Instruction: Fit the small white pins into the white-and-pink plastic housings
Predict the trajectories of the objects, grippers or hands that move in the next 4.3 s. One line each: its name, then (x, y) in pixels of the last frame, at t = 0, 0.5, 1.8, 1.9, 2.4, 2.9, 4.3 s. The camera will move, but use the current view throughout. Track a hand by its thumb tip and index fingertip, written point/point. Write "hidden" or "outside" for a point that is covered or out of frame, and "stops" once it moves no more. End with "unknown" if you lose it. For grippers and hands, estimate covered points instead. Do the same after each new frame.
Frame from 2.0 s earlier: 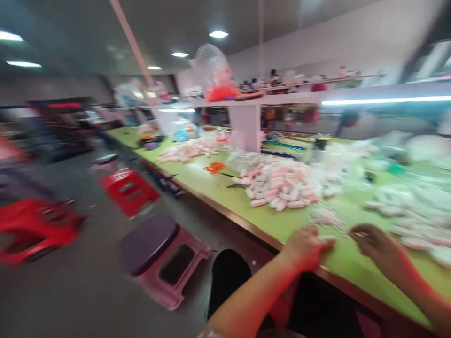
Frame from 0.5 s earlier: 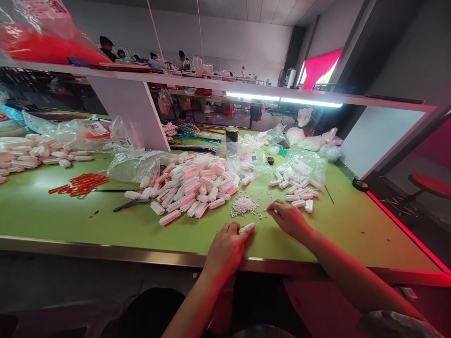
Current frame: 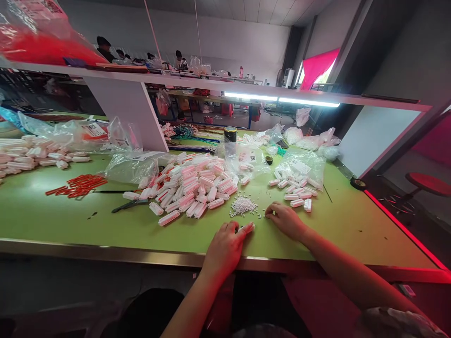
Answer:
left hand: (240, 236)/(252, 223) (244, 234)/(246, 228) (241, 237)/(253, 224) (240, 236)/(252, 225) (248, 236)/(245, 217) (244, 231)/(247, 228) (241, 237)/(253, 223)
right hand: (268, 213)/(266, 216) (256, 225)/(253, 227) (264, 212)/(257, 212) (267, 207)/(261, 208) (264, 209)/(261, 210) (264, 208)/(262, 210) (259, 213)/(259, 212)

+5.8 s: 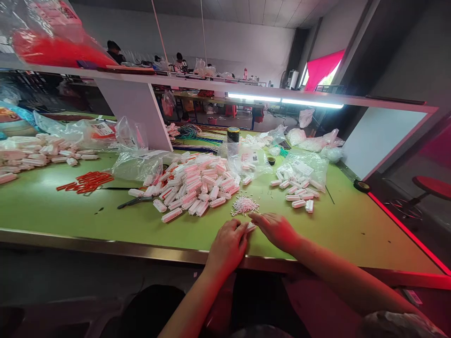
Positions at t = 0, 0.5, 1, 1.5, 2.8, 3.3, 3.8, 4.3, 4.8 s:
right hand: (256, 223)/(247, 216) (258, 227)/(245, 216) (264, 213)/(262, 215) (258, 217)/(256, 221) (265, 210)/(261, 213) (261, 214)/(260, 212) (258, 218)/(254, 222) (253, 226)/(254, 228) (258, 216)/(253, 219)

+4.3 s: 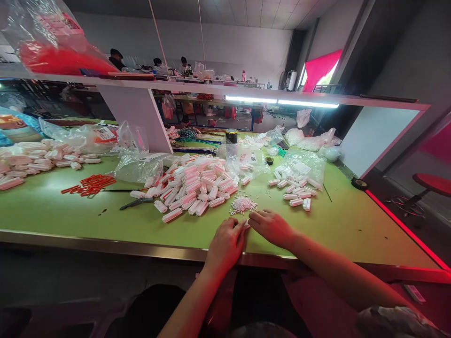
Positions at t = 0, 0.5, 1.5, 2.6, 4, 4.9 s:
left hand: (245, 228)/(248, 221) (241, 232)/(250, 219) (242, 230)/(245, 225) (239, 233)/(253, 222) (236, 227)/(237, 222) (236, 226)/(237, 222)
right hand: (252, 224)/(252, 226) (255, 215)/(251, 218) (254, 216)/(252, 221) (259, 207)/(258, 209) (248, 210)/(246, 214) (244, 221)/(244, 223)

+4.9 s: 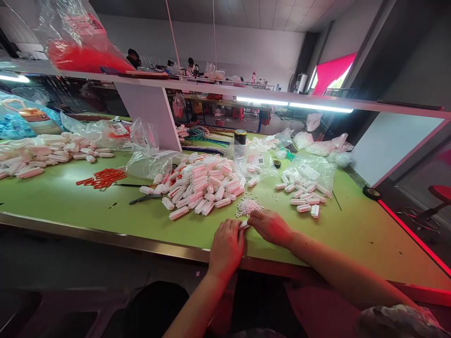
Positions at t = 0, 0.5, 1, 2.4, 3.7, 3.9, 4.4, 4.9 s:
white-and-pink plastic housing: (245, 224) (247, 223) (246, 224) (283, 186) (289, 191) stops
left hand: (241, 229)/(242, 225) (240, 232)/(249, 221) (240, 231)/(248, 221) (177, 189)/(178, 183) (250, 233)/(242, 222) (246, 232)/(243, 228) (244, 233)/(245, 231) (239, 238)/(247, 235)
right hand: (250, 224)/(249, 226) (256, 211)/(250, 213) (259, 206)/(254, 209) (288, 186)/(284, 185) (249, 231)/(240, 222) (253, 221)/(247, 215) (260, 214)/(260, 217) (259, 211)/(255, 214)

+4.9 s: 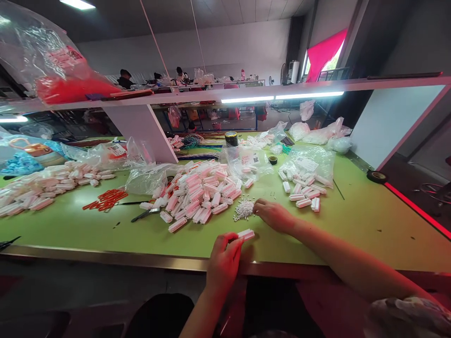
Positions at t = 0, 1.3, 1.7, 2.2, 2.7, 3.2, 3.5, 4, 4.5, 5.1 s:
left hand: (238, 243)/(245, 239) (245, 232)/(243, 231) stops
right hand: (257, 211)/(254, 215) (250, 228)/(240, 223) (250, 235)/(239, 230) (264, 206)/(261, 208) (251, 217)/(248, 222) (253, 226)/(249, 229) (250, 227)/(248, 232) (257, 197)/(253, 200) (252, 221)/(250, 224) (252, 234)/(250, 236)

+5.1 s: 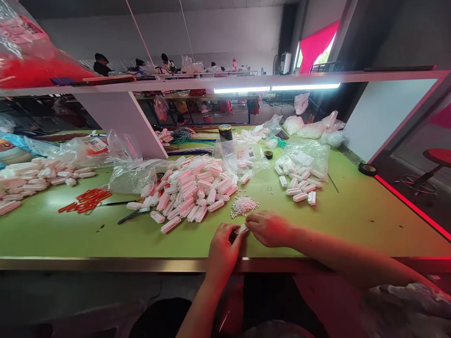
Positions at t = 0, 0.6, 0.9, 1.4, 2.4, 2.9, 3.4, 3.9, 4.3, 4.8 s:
right hand: (251, 231)/(248, 233) (255, 198)/(255, 197) (249, 214)/(246, 218) (245, 227)/(248, 228) (250, 194)/(245, 196) (250, 223)/(244, 219) (240, 233)/(236, 234) (248, 199)/(245, 199) (250, 192)/(246, 195) (249, 222)/(247, 224)

